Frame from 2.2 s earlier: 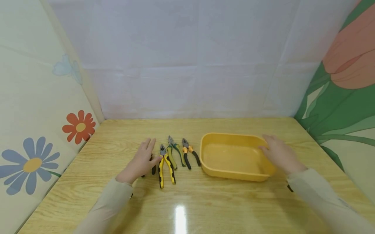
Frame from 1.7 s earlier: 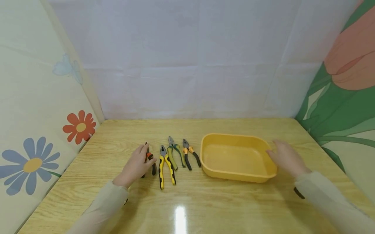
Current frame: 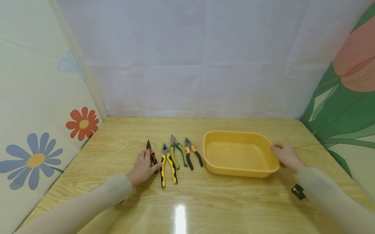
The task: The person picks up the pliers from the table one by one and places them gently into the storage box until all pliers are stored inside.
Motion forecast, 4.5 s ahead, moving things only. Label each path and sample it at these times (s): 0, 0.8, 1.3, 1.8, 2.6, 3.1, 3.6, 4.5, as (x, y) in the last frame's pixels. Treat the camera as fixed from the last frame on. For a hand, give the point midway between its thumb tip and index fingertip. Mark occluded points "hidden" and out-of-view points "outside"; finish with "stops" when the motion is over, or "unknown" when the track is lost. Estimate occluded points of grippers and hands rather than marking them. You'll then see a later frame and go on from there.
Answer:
black and orange needle-nose pliers: (151, 155) (148, 154) (147, 155) (146, 152) (153, 152) (163, 151) (171, 152) (187, 149)
left hand: (156, 157) (158, 159) (155, 161) (153, 157) (160, 156) (168, 158) (175, 159) (187, 159)

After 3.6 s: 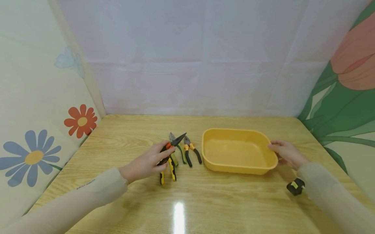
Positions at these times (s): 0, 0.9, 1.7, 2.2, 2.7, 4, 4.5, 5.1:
black and orange needle-nose pliers: (171, 146) (184, 144) (197, 144) (203, 143) (210, 143) (227, 143) (233, 144) (237, 146)
left hand: (174, 157) (186, 156) (200, 156) (207, 155) (213, 155) (231, 154) (236, 154) (240, 156)

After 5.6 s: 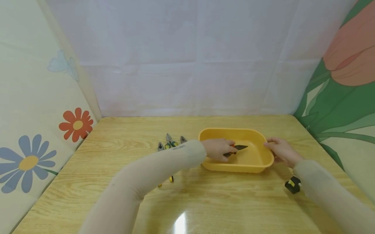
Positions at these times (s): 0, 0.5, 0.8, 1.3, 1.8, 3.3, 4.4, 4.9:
black and orange needle-nose pliers: (234, 149) (233, 152) (232, 153) (227, 154) stops
yellow and black pliers: (161, 147) (161, 147) (161, 147) (161, 147) (161, 147) (161, 147) (161, 156) (162, 154)
left hand: (237, 156) (235, 161) (234, 159) (225, 150) (213, 148) (182, 156) (174, 165) (170, 164)

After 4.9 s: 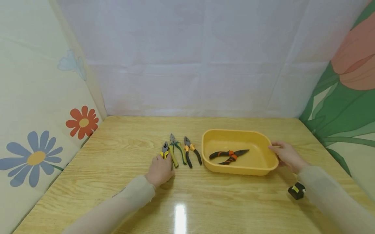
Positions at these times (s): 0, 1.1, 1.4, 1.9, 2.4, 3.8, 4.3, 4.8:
yellow and black pliers: (165, 154) (163, 153) (162, 153) (162, 153) (161, 152) (163, 148) (169, 146) (178, 146)
left hand: (174, 164) (171, 162) (170, 162) (166, 160) (165, 161) (166, 157) (173, 156) (180, 156)

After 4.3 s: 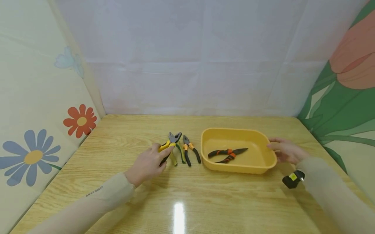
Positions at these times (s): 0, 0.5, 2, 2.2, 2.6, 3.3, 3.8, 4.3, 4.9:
yellow and black pliers: (168, 145) (177, 144) (195, 143) (198, 143) (202, 142) (209, 141) (214, 140) (220, 140) (223, 142)
left hand: (172, 155) (179, 155) (199, 153) (201, 152) (205, 151) (213, 151) (218, 149) (225, 149) (228, 147)

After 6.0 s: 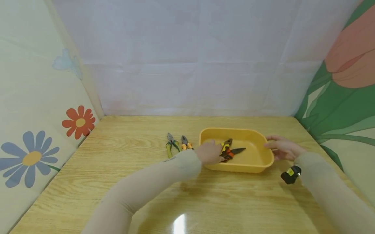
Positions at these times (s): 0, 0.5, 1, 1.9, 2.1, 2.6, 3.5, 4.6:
left hand: (227, 155) (225, 152) (210, 149) (187, 152) (184, 152) (185, 154) (182, 152) (182, 150)

